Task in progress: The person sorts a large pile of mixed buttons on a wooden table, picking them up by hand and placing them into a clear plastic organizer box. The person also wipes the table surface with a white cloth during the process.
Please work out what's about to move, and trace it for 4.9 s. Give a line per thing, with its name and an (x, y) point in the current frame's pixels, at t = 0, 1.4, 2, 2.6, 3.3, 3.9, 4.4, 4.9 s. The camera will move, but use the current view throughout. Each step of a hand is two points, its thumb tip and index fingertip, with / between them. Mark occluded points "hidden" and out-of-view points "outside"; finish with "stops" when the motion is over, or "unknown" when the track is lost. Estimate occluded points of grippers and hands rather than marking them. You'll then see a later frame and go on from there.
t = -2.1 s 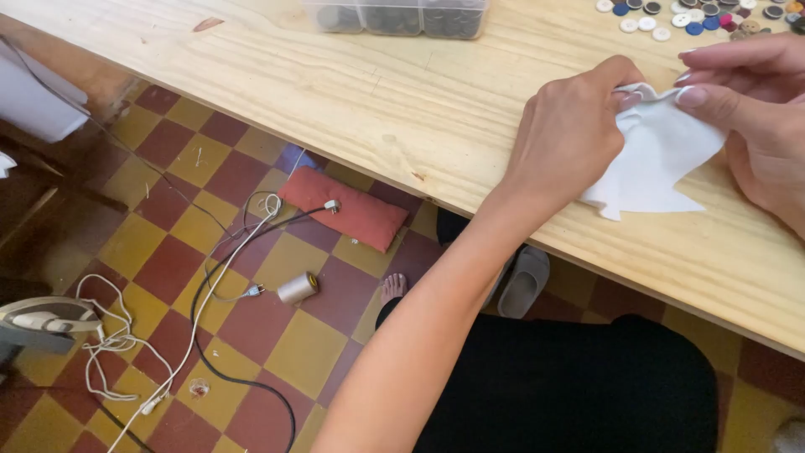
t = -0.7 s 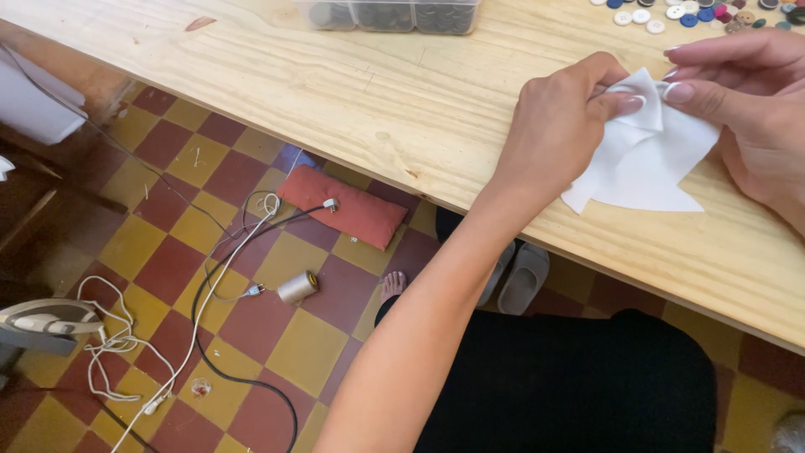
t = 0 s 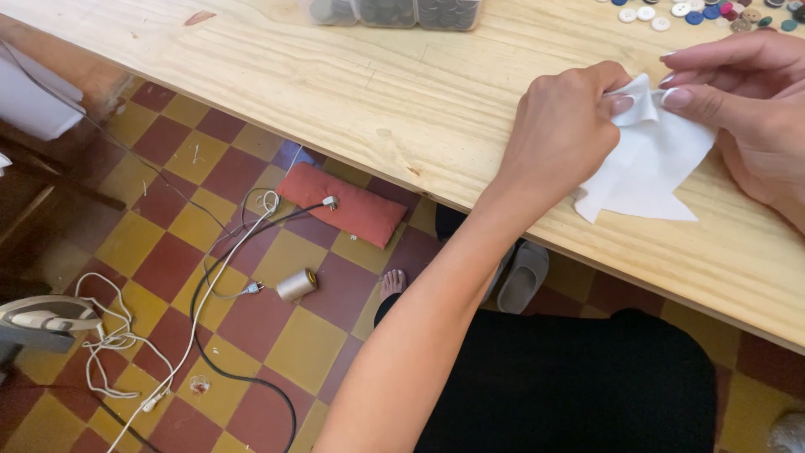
white cloth: (646, 154) (631, 147) stops
left hand: (611, 105)/(616, 112) (644, 70)/(641, 98) (659, 82)/(648, 94) (654, 77)/(645, 94) (656, 82)/(640, 98) (659, 78)/(645, 96) stops
right hand: (665, 99)/(682, 58) (683, 97)/(658, 70) (645, 98)/(679, 79) (649, 95)/(668, 83) (653, 96)/(644, 89) (658, 102)/(655, 100) (659, 103)/(653, 93) (649, 98)/(672, 94)

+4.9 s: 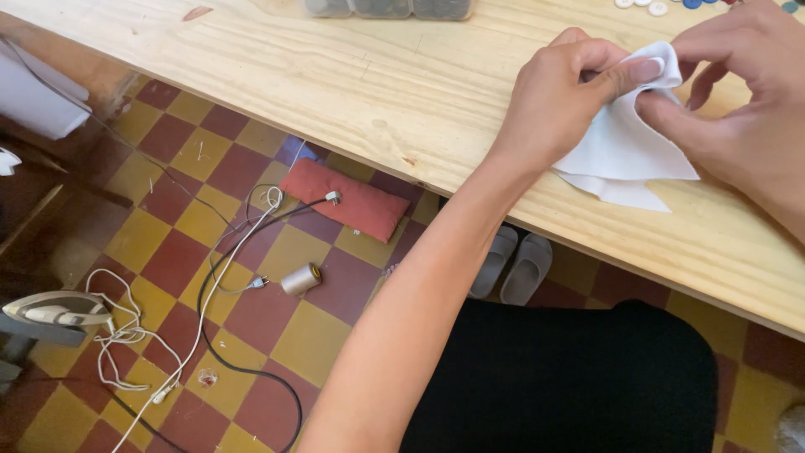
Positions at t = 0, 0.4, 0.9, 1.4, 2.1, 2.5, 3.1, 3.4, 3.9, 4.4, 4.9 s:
white cloth: (629, 133) (629, 134) (635, 130) (629, 131) (624, 129) (619, 127) (616, 163) (617, 165) (606, 149) stops
black button: hidden hidden hidden hidden hidden (704, 48) (652, 83) (654, 86) (657, 84) outside outside
left hand: (655, 62)/(645, 83) (659, 66)/(647, 83) (666, 80)/(659, 69) (656, 61)/(655, 66) (644, 60)/(634, 83) (622, 55)/(604, 89) (640, 100)/(636, 109) (647, 103)/(643, 82) (595, 87)/(628, 51) (616, 115)/(676, 97) (631, 80)/(666, 72)
right hand: (648, 86)/(670, 80) (655, 91)/(653, 63) (647, 77)/(681, 63) (669, 60)/(675, 56) (658, 72)/(655, 56) (689, 61)/(714, 30) (668, 79)/(655, 79) (673, 82)/(663, 82) (665, 86)/(656, 86) outside outside

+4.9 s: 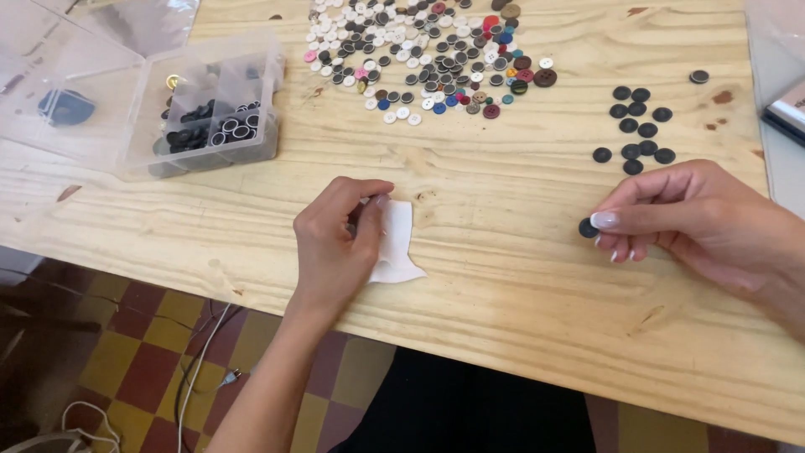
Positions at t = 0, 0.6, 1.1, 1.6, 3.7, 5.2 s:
white cloth: (390, 244) (367, 228) stops
black button: (589, 228) (600, 182) (597, 166) hidden hidden hidden
left hand: (372, 202)/(391, 194) (592, 182)/(588, 199) (613, 161)/(570, 168) (607, 183)/(614, 149) (556, 90)/(579, 91) (429, 51)/(425, 39)
right hand: (610, 224)/(601, 231) (630, 168)/(638, 166) (709, 120)/(703, 136) (706, 120)/(704, 133) outside/(803, 60) unknown

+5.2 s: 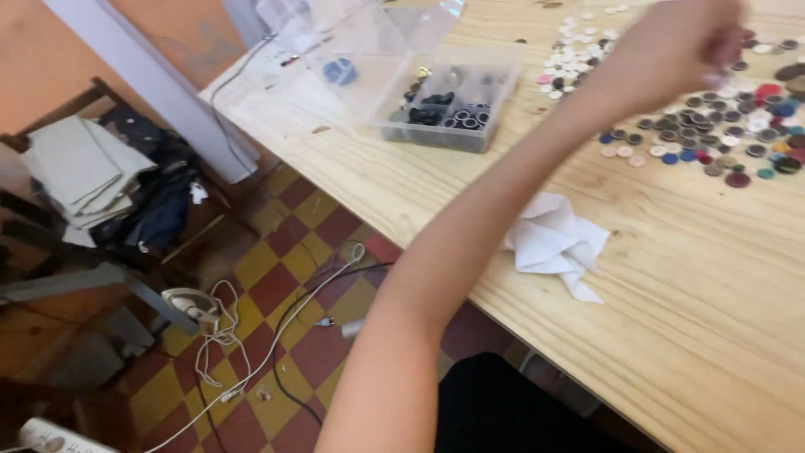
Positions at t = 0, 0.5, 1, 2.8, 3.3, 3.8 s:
left hand: (677, 92)/(679, 79) (437, 99)/(447, 94) (750, 167)/(744, 173) (450, 93)/(446, 77) (584, 57)/(577, 55) outside

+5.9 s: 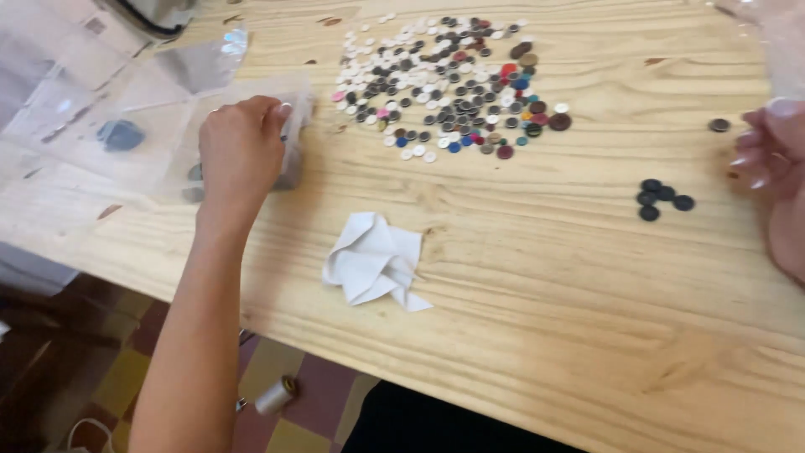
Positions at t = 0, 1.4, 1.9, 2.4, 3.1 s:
left hand: (280, 110)/(280, 117) (443, 104)/(428, 87) (239, 113)/(251, 112) (536, 129)/(535, 129) (692, 177)/(715, 171)

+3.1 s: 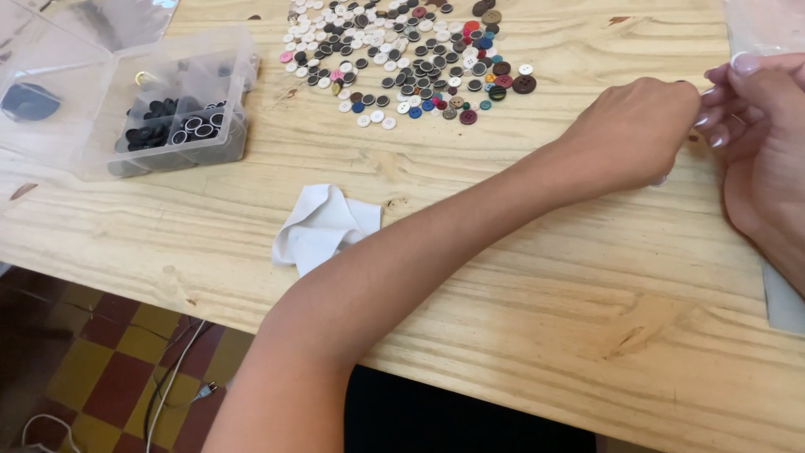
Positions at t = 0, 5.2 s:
left hand: (640, 148)/(661, 142) (338, 196)/(378, 209)

